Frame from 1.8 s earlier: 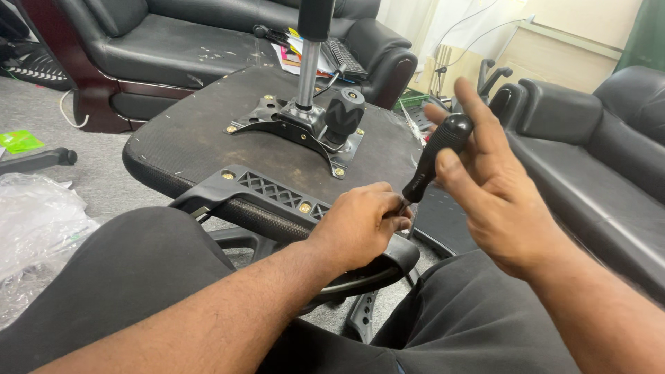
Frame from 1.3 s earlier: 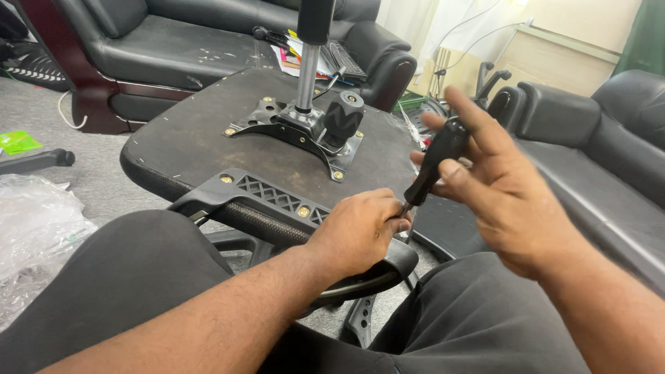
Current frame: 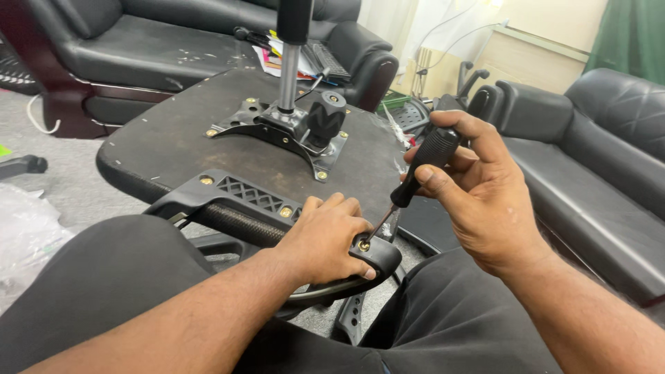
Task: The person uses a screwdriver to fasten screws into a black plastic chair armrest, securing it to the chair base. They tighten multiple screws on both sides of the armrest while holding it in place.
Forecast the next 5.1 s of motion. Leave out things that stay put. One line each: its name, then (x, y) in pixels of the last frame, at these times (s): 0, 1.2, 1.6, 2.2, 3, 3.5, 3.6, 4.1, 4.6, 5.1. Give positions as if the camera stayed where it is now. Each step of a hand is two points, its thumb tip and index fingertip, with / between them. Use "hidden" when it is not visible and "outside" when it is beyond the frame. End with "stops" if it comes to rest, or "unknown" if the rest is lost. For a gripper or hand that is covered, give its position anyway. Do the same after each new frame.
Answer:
black-handled screwdriver: (416, 179) (395, 150) (413, 160) (401, 188) (405, 180) (374, 195) (374, 209) (377, 199) (381, 185) (370, 156)
black office chair seat with gas lift and attached armrest: (260, 149) (290, 168) (294, 168) (295, 160) (331, 123) stops
black plastic loop armrest: (350, 317) (350, 317) (350, 317) (350, 317) (350, 317) (350, 317) (350, 317) (355, 198) (374, 152) (448, 179)
left hand: (371, 280)/(367, 234) (240, 184)/(194, 166) (204, 173)/(195, 178) (344, 192)/(328, 172) (404, 200)/(382, 193) (380, 203)/(354, 208) (383, 215)/(347, 208) (377, 234)/(355, 237) (386, 197)/(366, 192) (390, 168)/(371, 168)
right hand: (422, 172)/(435, 119) (399, 133)/(425, 90) (422, 139)/(443, 118) (417, 161)/(419, 168) (415, 192)/(399, 196) (328, 198)/(318, 205) (316, 198)/(308, 207) (321, 189)/(317, 200) (351, 185)/(343, 196) (462, 179)/(444, 184)

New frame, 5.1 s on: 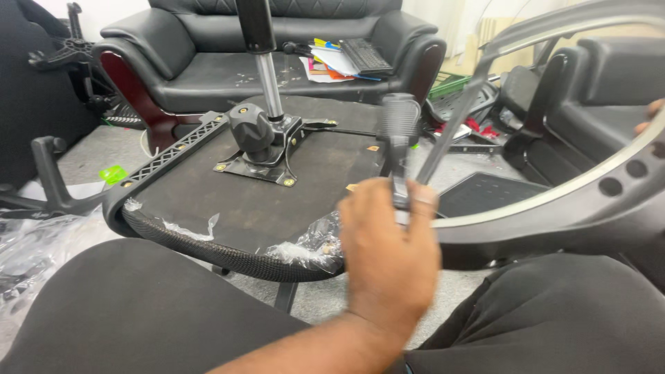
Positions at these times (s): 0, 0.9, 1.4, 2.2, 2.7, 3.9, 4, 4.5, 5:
black-handled screwdriver: (399, 171) (415, 189) (430, 181) (409, 202) (336, 225) (383, 217) (378, 215) (349, 210) (354, 196)
black plastic loop armrest: (556, 156) (496, 164) (468, 163) (418, 173) (431, 180) (416, 166) (415, 166) (418, 176) (416, 191)
scrap of clear plastic wrap: (312, 242) (312, 242) (312, 242) (312, 242) (312, 242) (312, 242) (312, 242) (312, 242) (388, 216)
left hand: (429, 182)/(407, 185) (437, 205)/(425, 220) (450, 202)/(435, 209) (415, 230)/(394, 207) (374, 230)/(356, 241) (423, 240)/(386, 219) (417, 226)/(382, 214) (380, 223)/(359, 239) (372, 227)/(365, 225)
right hand: (620, 116)/(585, 130) (498, 183)/(485, 199) (425, 167)/(420, 182) (445, 144)/(426, 171) (416, 164)/(457, 156) (443, 140)/(398, 169) (436, 140)/(399, 165) (415, 155)/(439, 139) (440, 159)/(440, 166)

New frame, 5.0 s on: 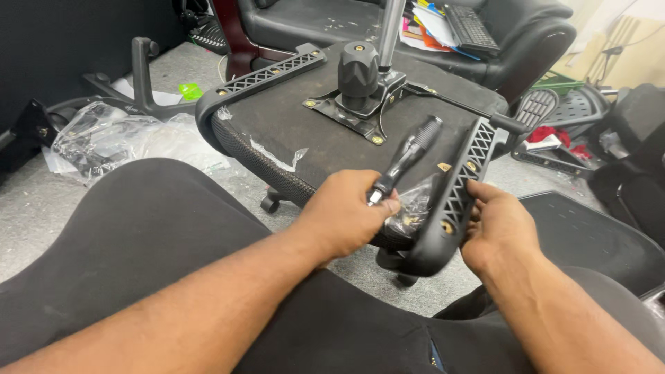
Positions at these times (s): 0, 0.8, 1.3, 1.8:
black-handled screwdriver: (395, 172) (388, 163) (361, 151) (400, 169)
scrap of clear plastic wrap: (412, 207) (391, 209) (375, 202) (395, 204)
left hand: (401, 207)/(391, 204) (400, 189)/(396, 205) (379, 174)/(369, 193) (429, 223)/(388, 201)
right hand: (474, 179)/(468, 185) (448, 168)/(452, 153) (439, 177)/(483, 176) (437, 180)/(476, 178)

